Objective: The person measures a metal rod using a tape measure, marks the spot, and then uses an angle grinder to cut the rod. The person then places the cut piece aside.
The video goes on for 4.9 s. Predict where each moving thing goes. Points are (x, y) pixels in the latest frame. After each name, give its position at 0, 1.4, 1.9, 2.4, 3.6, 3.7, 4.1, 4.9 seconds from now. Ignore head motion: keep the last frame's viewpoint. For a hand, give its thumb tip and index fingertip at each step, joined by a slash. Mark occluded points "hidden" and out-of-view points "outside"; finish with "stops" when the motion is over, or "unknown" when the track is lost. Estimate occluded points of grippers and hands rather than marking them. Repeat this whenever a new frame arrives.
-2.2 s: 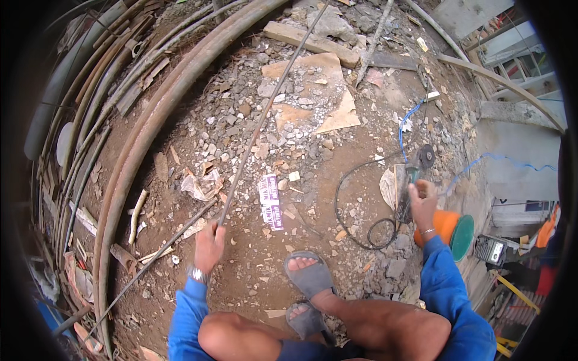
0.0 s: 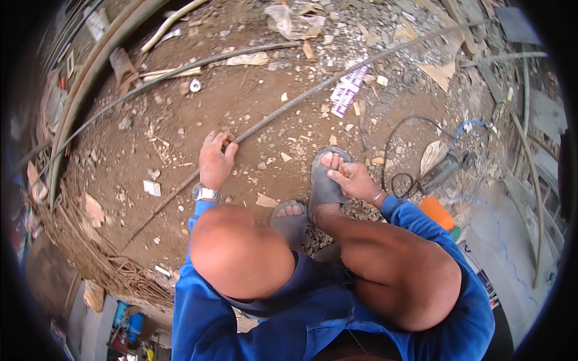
long ribbed steel rod: (305, 94) (264, 122) stops
left hand: (233, 146)/(231, 138) (425, 348)/(423, 342) (412, 352)/(406, 350) (404, 358)/(394, 355) outside/(391, 360) outside outside outside
right hand: (332, 173)/(341, 185) outside outside outside outside outside outside outside

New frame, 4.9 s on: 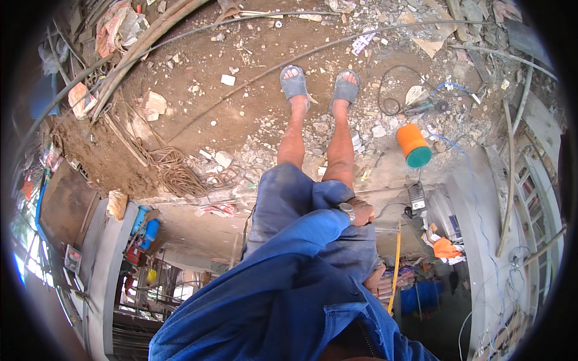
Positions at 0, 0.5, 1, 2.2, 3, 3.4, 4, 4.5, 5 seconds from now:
broken gray concrete block: (356, 142) (356, 142) (356, 142) (356, 142) (344, 145) (359, 116) (355, 69) (369, 65) (370, 66)
left hand: (365, 222)/(369, 222) (366, 223)/(365, 221) (358, 223)/(360, 226) (328, 155)/(331, 150) (326, 156)/(327, 147) (331, 152)/(333, 143) (336, 142)/(336, 131) (332, 134)/(331, 124) (329, 130)/(328, 121)
right hand: (362, 261)/(367, 253) (364, 259)/(366, 255) (349, 259)/(359, 249) (322, 186)/(340, 164) (339, 144)/(341, 148) (359, 129)/(360, 122) (360, 70)/(365, 71) (379, 72)/(370, 66) (381, 75)/(372, 66)

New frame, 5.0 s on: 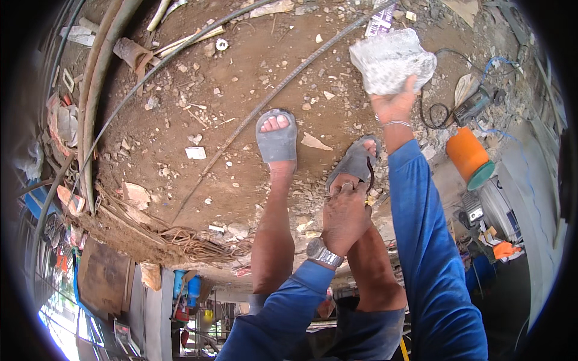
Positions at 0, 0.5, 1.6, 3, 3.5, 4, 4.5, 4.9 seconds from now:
yellow and black tape measure: hidden hidden hidden hidden hidden hidden (353, 172) (327, 165)
broken gray concrete block: (392, 61) (378, 58) (371, 43) (403, 54) (350, 52) (359, 51) stops
left hand: (367, 206)/(362, 188) (370, 206)/(367, 189) (375, 201)/(372, 177) (374, 199)/(373, 181) (373, 201)/(370, 181) (373, 202)/(370, 182) (360, 180)/(348, 159) (309, 145)/(316, 131)
right hand: (419, 76)/(398, 62) (400, 51)/(403, 55) (368, 50)/(406, 23) (402, 55)/(423, 37) (360, 66)/(384, 34) (361, 69)/(396, 49) (377, 80)/(394, 65) (323, 191)/(331, 157)

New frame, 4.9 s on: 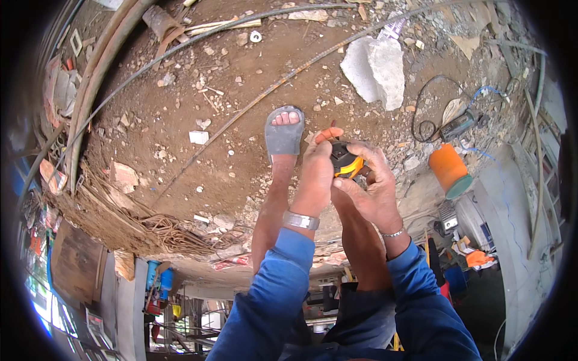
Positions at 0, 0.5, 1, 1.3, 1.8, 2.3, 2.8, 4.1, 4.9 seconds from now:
yellow and black tape measure: (344, 159) (382, 183) (187, 257) (215, 267) (291, 231) (259, 280) (256, 269) (282, 256) (265, 161)
left hand: (329, 141)/(336, 130) (383, 209)/(368, 179) (194, 227)/(193, 219) (214, 234)/(213, 235) (296, 203)/(288, 190) (248, 238)/(250, 244) (246, 231)/(247, 236) (274, 222)/(274, 228) (267, 164)/(264, 156)
right hand: (340, 181)/(351, 152) (365, 206)/(373, 181) (523, 120)/(525, 111) (486, 106)/(474, 102) (452, 97)/(437, 96) (477, 74)/(463, 67) (462, 68)/(448, 62) (467, 56)/(454, 50) (364, 187)/(363, 183)

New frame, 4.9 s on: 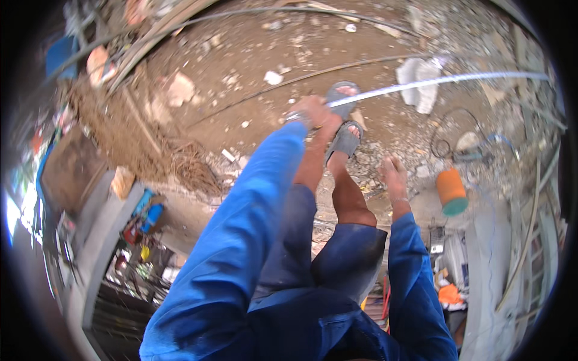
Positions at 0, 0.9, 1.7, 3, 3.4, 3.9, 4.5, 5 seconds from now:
yellow and black tape measure: (325, 108) (193, 147) (183, 138) (187, 131) (187, 132) (187, 132) (193, 127) (193, 128)
left hand: (327, 109)/(324, 106) (196, 141)/(195, 138) (183, 136)/(184, 135) (178, 133)/(180, 133) stops
right hand: (386, 157)/(385, 156) (374, 197)/(377, 194) (235, 221)/(241, 222) (244, 221)/(250, 225) (238, 221)/(244, 220) (260, 234)/(272, 217) (266, 236)/(277, 217) (268, 236)/(279, 215)

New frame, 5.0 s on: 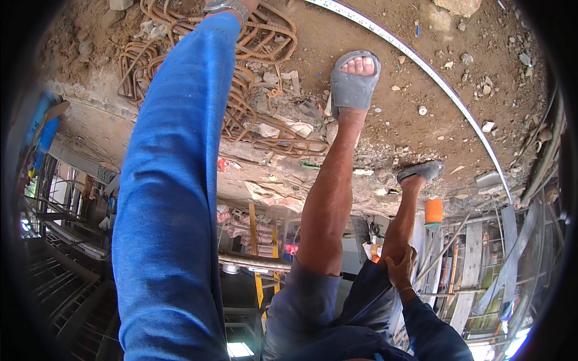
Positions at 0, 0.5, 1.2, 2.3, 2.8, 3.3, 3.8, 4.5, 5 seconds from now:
yellow and black tape measure: (319, 2) outside outside (329, 71) (408, 189) (428, 239) (435, 241) (445, 216) (457, 216)
left hand: outside outside outside (338, 69)/(331, 63) (391, 167)/(382, 157) (417, 210)/(411, 205) (434, 222)/(429, 218) (446, 204)/(440, 201) (456, 202)/(451, 198)
right hand: (389, 260)/(408, 243) (390, 260)/(408, 242) (390, 259)/(408, 241) (440, 185)/(431, 173) (478, 193)/(476, 191) (472, 221)/(472, 219) (471, 223)/(471, 220) (467, 205)/(465, 200) (477, 207)/(475, 203)

